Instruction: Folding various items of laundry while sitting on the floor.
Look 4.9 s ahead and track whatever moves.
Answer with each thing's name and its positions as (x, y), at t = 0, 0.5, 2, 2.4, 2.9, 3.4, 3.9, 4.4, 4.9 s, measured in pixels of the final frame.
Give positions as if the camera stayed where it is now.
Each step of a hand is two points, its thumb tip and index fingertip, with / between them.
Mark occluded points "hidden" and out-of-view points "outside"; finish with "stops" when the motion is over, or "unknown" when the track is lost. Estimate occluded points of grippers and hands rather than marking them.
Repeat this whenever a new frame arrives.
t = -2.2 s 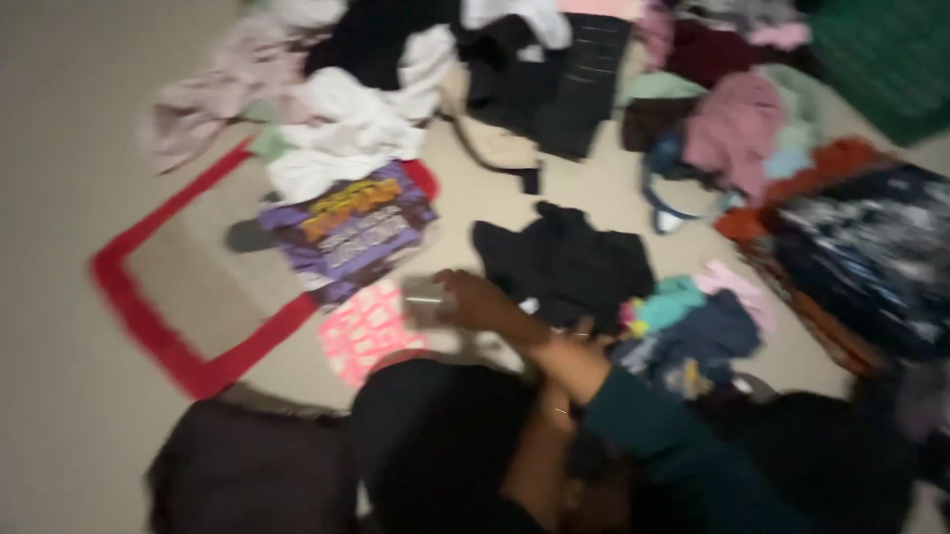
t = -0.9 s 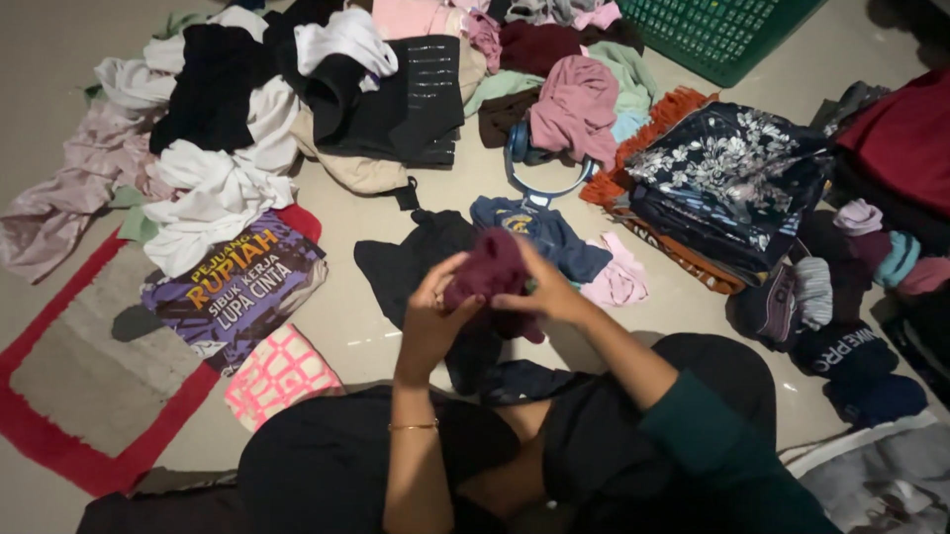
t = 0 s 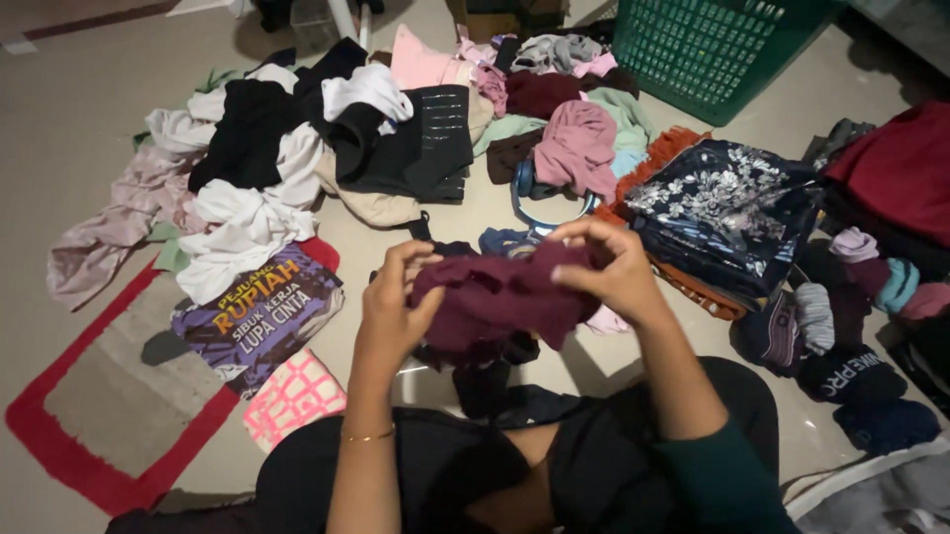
maroon underwear: (502, 301) (516, 308) (481, 285) (478, 301) (391, 317) (277, 397) (285, 404) stops
small dark gray garment: (525, 405) (525, 405) (525, 405) (525, 405) (525, 405) (525, 405) (485, 389) (493, 341) (502, 331)
left hand: (442, 290)/(428, 249) (474, 300)/(469, 298) (414, 313)/(409, 295) (441, 306)/(449, 296) (377, 331)/(370, 318) (220, 399)/(151, 471) (436, 308)/(441, 304) (466, 309)/(483, 293) (473, 341)/(460, 329)
right hand: (565, 265)/(565, 238) (540, 258)/(549, 252) (541, 265)/(537, 243) (496, 302)/(506, 272) (412, 312)/(407, 293) (292, 403)/(280, 365) (512, 408)/(517, 384) (503, 306)/(497, 287) (526, 304)/(531, 285)

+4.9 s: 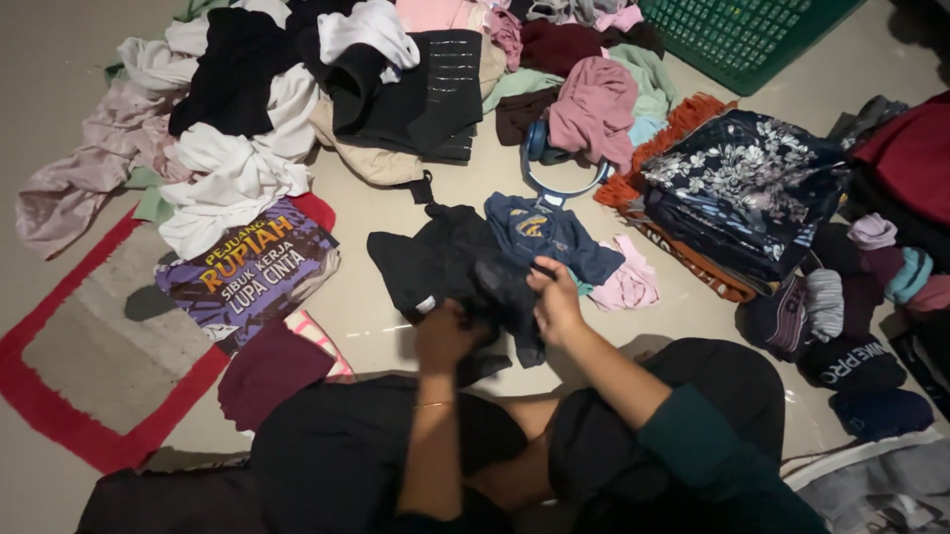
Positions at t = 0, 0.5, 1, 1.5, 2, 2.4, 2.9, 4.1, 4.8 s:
small dark gray garment: (502, 304) (515, 307) (508, 324) (503, 285) (494, 286) (517, 282) (846, 355) (820, 446) (820, 446)
navy garment with yellow print: (548, 239) (548, 239) (548, 239) (548, 239) (548, 239) (548, 239) (548, 239) (542, 226) (607, 175)
teal cloth with colorful flowers: (580, 286) (580, 286) (580, 286) (580, 286) (580, 286) (580, 286) (580, 286) (559, 267) (549, 207)
black garment with white tag: (433, 264) (433, 264) (433, 264) (433, 264) (433, 264) (433, 264) (433, 264) (433, 264) (459, 277)
left hand: (470, 313)/(457, 300) (474, 289)/(485, 279) (477, 288)/(496, 278) (503, 289)/(498, 278) (466, 276)/(490, 266) (515, 284)/(512, 284) (830, 357)/(807, 297) (459, 327)/(458, 322) (466, 345)/(448, 288)
right hand: (529, 279)/(535, 258) (532, 294)/(529, 276) (522, 337)/(517, 310) (518, 301)/(526, 264) (517, 297)/(511, 280) (524, 296)/(528, 266) (839, 375)/(830, 366) (578, 256)/(571, 229) (516, 312)/(515, 280)

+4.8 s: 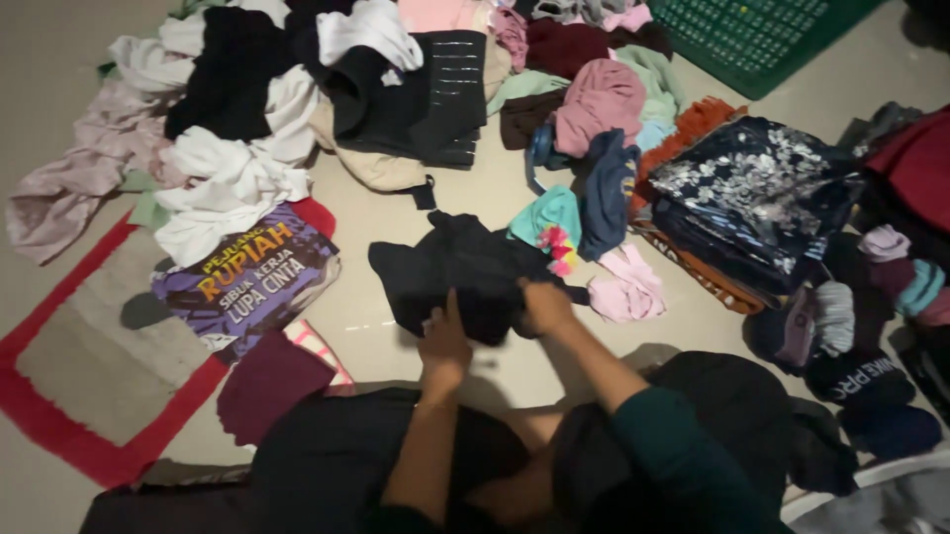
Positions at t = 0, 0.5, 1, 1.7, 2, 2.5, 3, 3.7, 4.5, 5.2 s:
black garment with white tag: (463, 276) (519, 252) (505, 259) (506, 282) (480, 271) (486, 310) (483, 284) (493, 268) (529, 264) (526, 268)
left hand: (470, 344)/(452, 287) (369, 270)/(380, 275) (410, 283)/(389, 253) (441, 371)/(423, 363) (312, 298)/(307, 284) (333, 355)/(350, 340) (281, 323)/(274, 315) (144, 353)/(161, 337) (278, 252)/(281, 248) (188, 285)/(179, 289)
right hand: (520, 311)/(519, 279) (684, 200)/(695, 178) (591, 253)/(595, 236) (512, 334)/(492, 277) (534, 258)/(535, 248) (536, 286)/(538, 265) (563, 232)/(567, 212) (702, 213)/(709, 193) (788, 212)/(789, 182) (761, 226)/(760, 206)

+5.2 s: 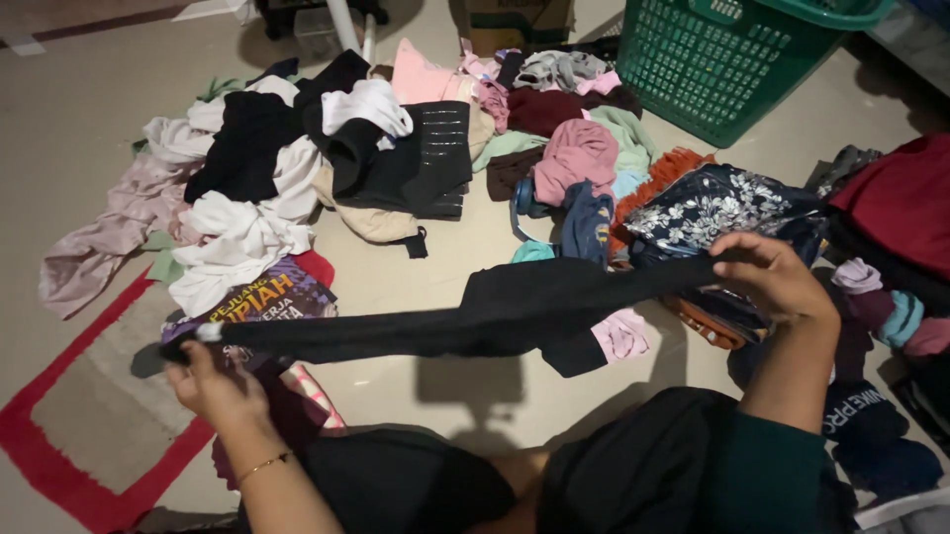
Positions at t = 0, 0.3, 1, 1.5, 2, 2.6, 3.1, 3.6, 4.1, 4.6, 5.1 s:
black garment with white tag: (497, 314) (513, 315) (501, 316) (497, 320) (497, 323) (504, 338) (530, 329) (457, 359) (392, 324) (398, 285) (397, 169)
left hand: (188, 340)/(180, 344) (260, 353)/(246, 330) (254, 339)/(254, 329) (156, 397)/(152, 378) (191, 375)/(196, 381) (406, 321)/(390, 315) (479, 342)/(472, 329) (375, 316)/(368, 302) (98, 221)/(57, 214) outside outside
right hand: (720, 268)/(717, 250) (712, 220)/(720, 200) (684, 237)/(681, 227) (715, 236)/(715, 213) (748, 221)/(753, 219) (593, 264)/(592, 268) (507, 327)/(497, 328) (479, 384)/(480, 358) (550, 283)/(560, 254) (658, 184)/(714, 92) (761, 33)/outside

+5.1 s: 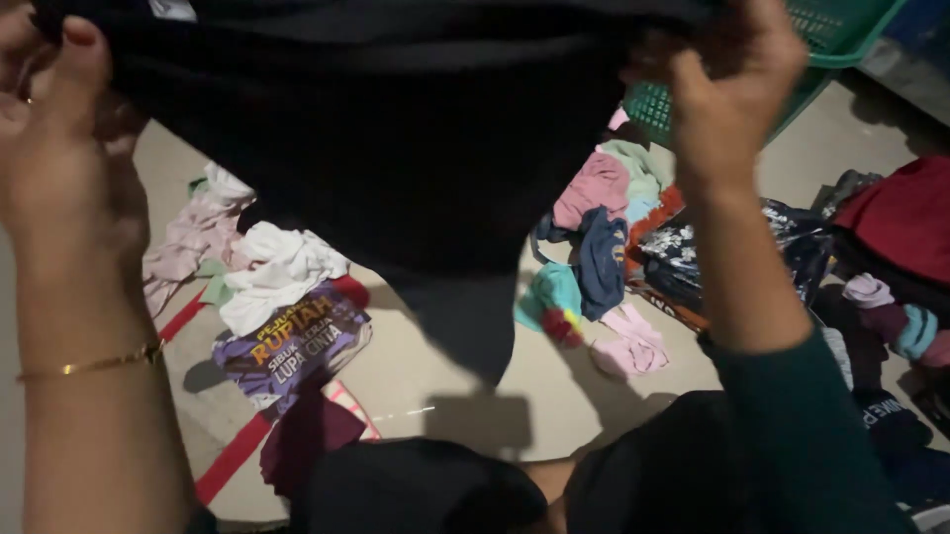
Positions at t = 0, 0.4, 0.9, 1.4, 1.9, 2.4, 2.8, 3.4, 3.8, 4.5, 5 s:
black garment with white tag: (408, 148) (487, 373) (469, 341) (467, 308) (472, 308) (467, 310) (449, 323) (479, 342) (462, 263) (505, 336) (506, 337)
left hand: (98, 62)/(68, 52) (284, 414)/(280, 410) (380, 287)/(365, 279) (450, 361)/(445, 327) (425, 363)/(427, 361) (465, 321)/(463, 318) (488, 343)/(478, 318) (445, 327)/(461, 300) (411, 247)/(426, 236) (469, 401)/(466, 397) (496, 329)/(475, 315)
right hand: (676, 42)/(687, 3) (668, 395)/(657, 370) (546, 292)/(549, 277) (513, 371)/(520, 355) (533, 355)/(530, 347) (497, 319)/(497, 303) (494, 334)/(481, 312) (503, 313)/(504, 296) (504, 216)/(495, 198) (525, 380)/(524, 373) (515, 301)/(524, 273)

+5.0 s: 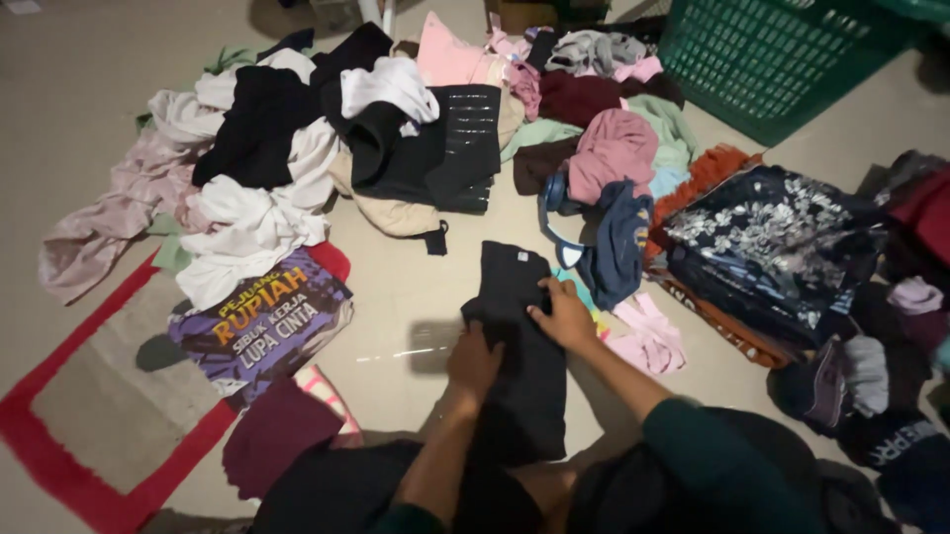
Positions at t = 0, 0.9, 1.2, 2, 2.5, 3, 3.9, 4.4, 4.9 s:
black garment with white tag: (515, 352) (513, 325) (517, 332) (481, 273) (512, 356) (512, 354) (520, 357) (521, 365) (516, 365)
left hand: (504, 342)/(480, 322) (497, 343)/(501, 327) (489, 325)/(490, 312) (296, 279)/(284, 283) (418, 412)/(415, 398) (420, 369)/(400, 319) (385, 326)/(383, 311) (424, 327)/(425, 329) (443, 351)/(440, 348)
right hand: (527, 311)/(539, 279) (516, 333)/(526, 330) (536, 313)/(548, 312) (711, 226)/(719, 231) (605, 391)/(609, 373) (474, 378)/(459, 353) (483, 338)/(495, 308) (545, 308)/(540, 302) (518, 297)/(516, 292)

